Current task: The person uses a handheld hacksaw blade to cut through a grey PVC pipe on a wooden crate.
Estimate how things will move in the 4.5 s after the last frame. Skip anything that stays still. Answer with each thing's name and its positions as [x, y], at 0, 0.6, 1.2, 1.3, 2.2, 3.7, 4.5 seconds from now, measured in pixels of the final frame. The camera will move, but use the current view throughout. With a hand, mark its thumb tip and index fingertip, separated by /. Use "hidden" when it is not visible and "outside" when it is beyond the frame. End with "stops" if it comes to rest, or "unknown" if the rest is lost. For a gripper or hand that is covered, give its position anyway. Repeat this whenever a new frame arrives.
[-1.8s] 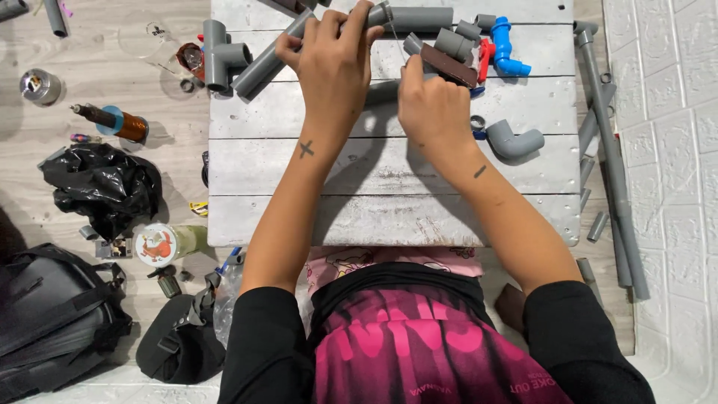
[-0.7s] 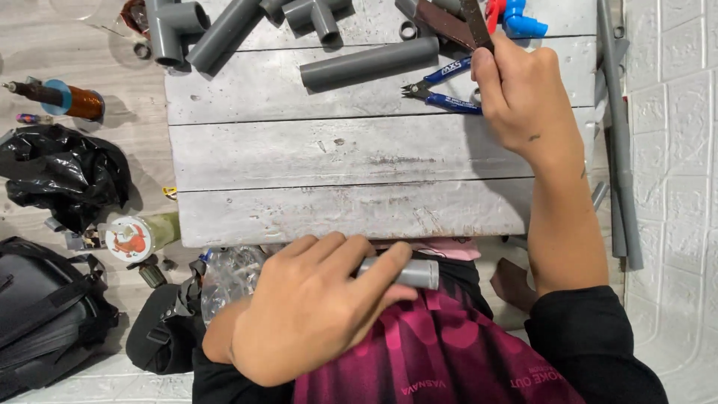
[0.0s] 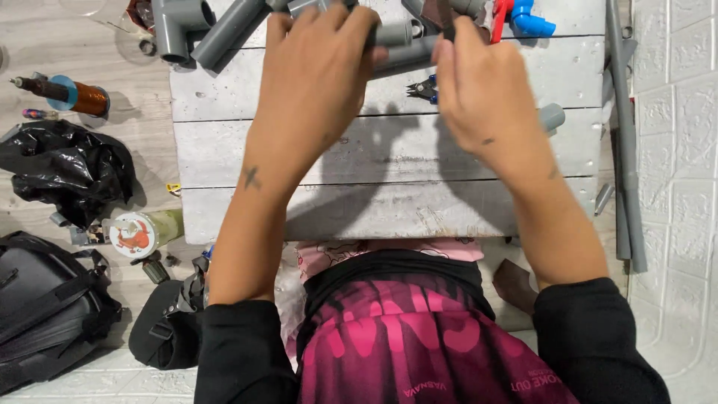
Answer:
short grey PVC pipe: [384, 35] [371, 6] hidden hidden hidden hidden outside
hacksaw blade: [444, 17] [400, 27] [396, 28] [393, 28] [393, 21] outside outside
left hand: [385, 52]/[369, 29] [373, 7]/outside outside outside outside outside outside
right hand: [443, 47]/[447, 50] [404, 62]/[412, 66] [400, 59]/[409, 74] [399, 60]/[409, 77] [396, 48]/[408, 62] [402, 17]/[415, 30] [398, 13]/[412, 25]

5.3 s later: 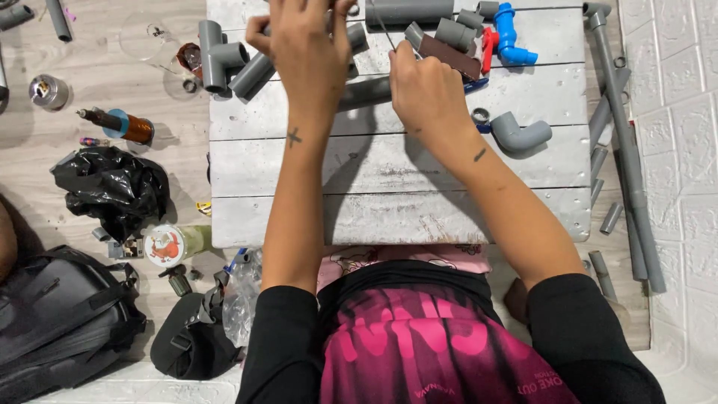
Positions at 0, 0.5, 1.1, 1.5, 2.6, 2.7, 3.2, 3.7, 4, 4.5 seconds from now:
short grey PVC pipe: [332, 3] hidden hidden hidden hidden hidden hidden outside outside outside
hacksaw blade: [381, 25] [370, 52] [383, 31] [380, 34] [371, 43] [363, 52] [339, 41] [363, 12] outside outside
left hand: outside outside [333, 7]/[329, 11] outside/[305, 10] outside outside outside outside/[278, 2] outside outside
right hand: [394, 60]/[407, 72] [383, 77]/[394, 83] [394, 59]/[405, 68] [391, 58]/[403, 66] [393, 70]/[404, 73] [392, 78]/[403, 82] [385, 84]/[403, 92] [398, 66]/[405, 73] [400, 58]/[410, 69] [421, 57]/[429, 69]

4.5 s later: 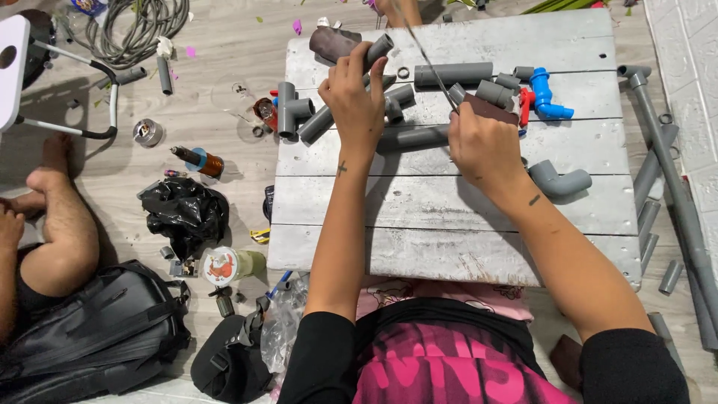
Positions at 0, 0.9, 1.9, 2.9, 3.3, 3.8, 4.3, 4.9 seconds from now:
short grey PVC pipe: [372, 53] [403, 59] [399, 68] [403, 80] [411, 67] [408, 71] [399, 64] [397, 63]
hacksaw blade: [424, 54] [429, 70] [420, 80] [435, 92] [436, 81] [430, 75] stops
left hand: [387, 60]/[373, 44] [411, 67]/[404, 51] [403, 68]/[393, 59] [418, 76]/[401, 73] [413, 73]/[403, 54] [414, 71]/[396, 59] [403, 65]/[390, 54] [402, 66]/[387, 58]
right hand: [457, 117]/[464, 127] [449, 117]/[456, 121] [437, 122]/[446, 129] [444, 115]/[452, 123] [444, 115]/[452, 124] [441, 117]/[450, 120] stops

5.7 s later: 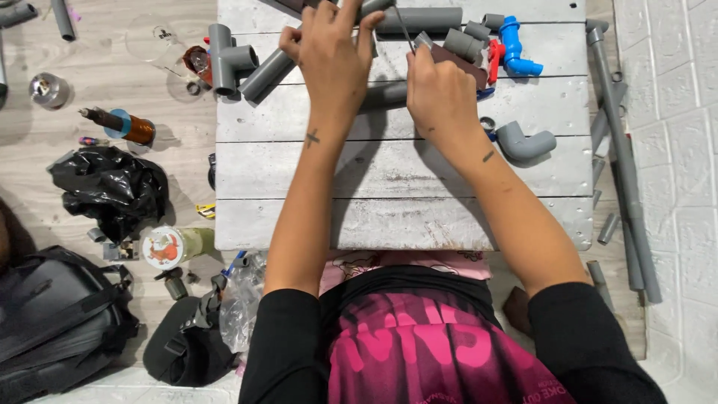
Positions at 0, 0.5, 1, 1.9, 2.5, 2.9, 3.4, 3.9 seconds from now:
short grey PVC pipe: [369, 6] [366, 3] outside outside [378, 4] [379, 10] [376, 10] outside
hacksaw blade: [403, 25] [399, 31] [402, 30] [389, 32] [406, 25] [405, 23] [402, 22] [397, 26]
left hand: [374, 9]/outside outside outside [355, 0]/outside [387, 10]/outside [386, 14]/[366, 3] [386, 14]/[365, 9] [367, 1]/outside

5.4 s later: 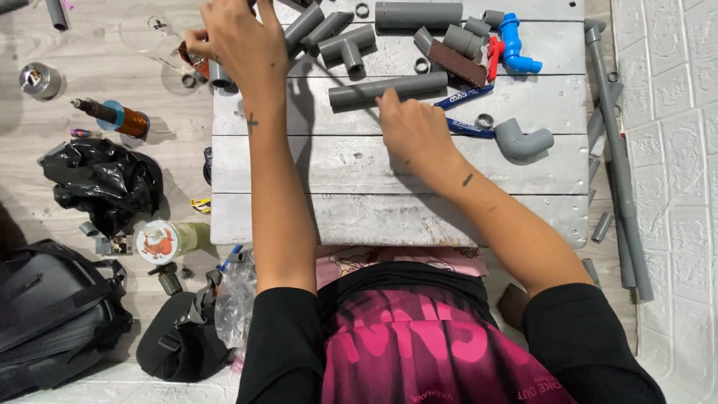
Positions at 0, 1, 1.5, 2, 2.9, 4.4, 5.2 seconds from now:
hacksaw blade: [342, 81] [348, 75] [376, 51] [407, 25] [365, 62] [371, 54] [404, 37]
left hand: outside outside/[262, 8] [330, 17]/[329, 16] [369, 8]/[358, 15] outside outside [373, 13]/[354, 6]
right hand: [379, 99]/[395, 108] [385, 96]/[394, 102] [404, 70]/[414, 76] [407, 45]/[418, 57] [388, 88]/[398, 92] [402, 98]/[402, 94] [418, 76]/[419, 74]

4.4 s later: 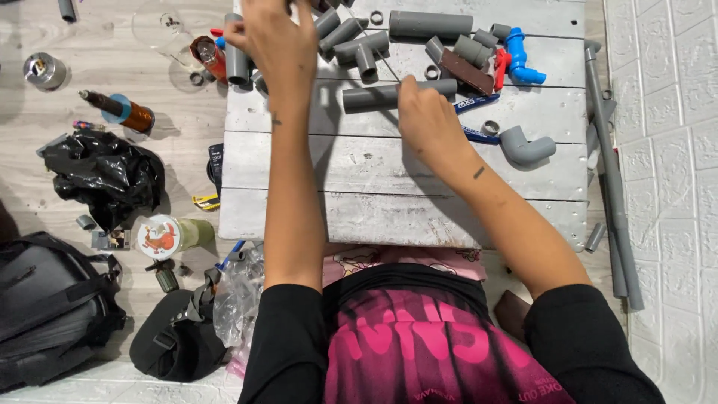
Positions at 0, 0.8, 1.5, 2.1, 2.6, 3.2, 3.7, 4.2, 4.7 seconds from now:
short grey PVC pipe: hidden [369, 13] [365, 12] hidden hidden hidden [364, 8] outside outside
hacksaw blade: [381, 56] [414, 41] [406, 46] [398, 48] [393, 60] [394, 61] [398, 48] [404, 41] [396, 44]
left hand: outside [387, 16]/[368, 9] [375, 13]/[361, 6] [350, 4]/[345, 3] [332, 7]/[327, 3] [335, 8]/[333, 5] [359, 12]/outside [373, 6]/outside [357, 1]/outside
right hand: [410, 100]/[410, 96] [427, 79]/[427, 77] [418, 81]/[426, 88] [416, 88]/[415, 87] [409, 96]/[415, 100] [410, 95]/[416, 99] [410, 79]/[416, 82] stops

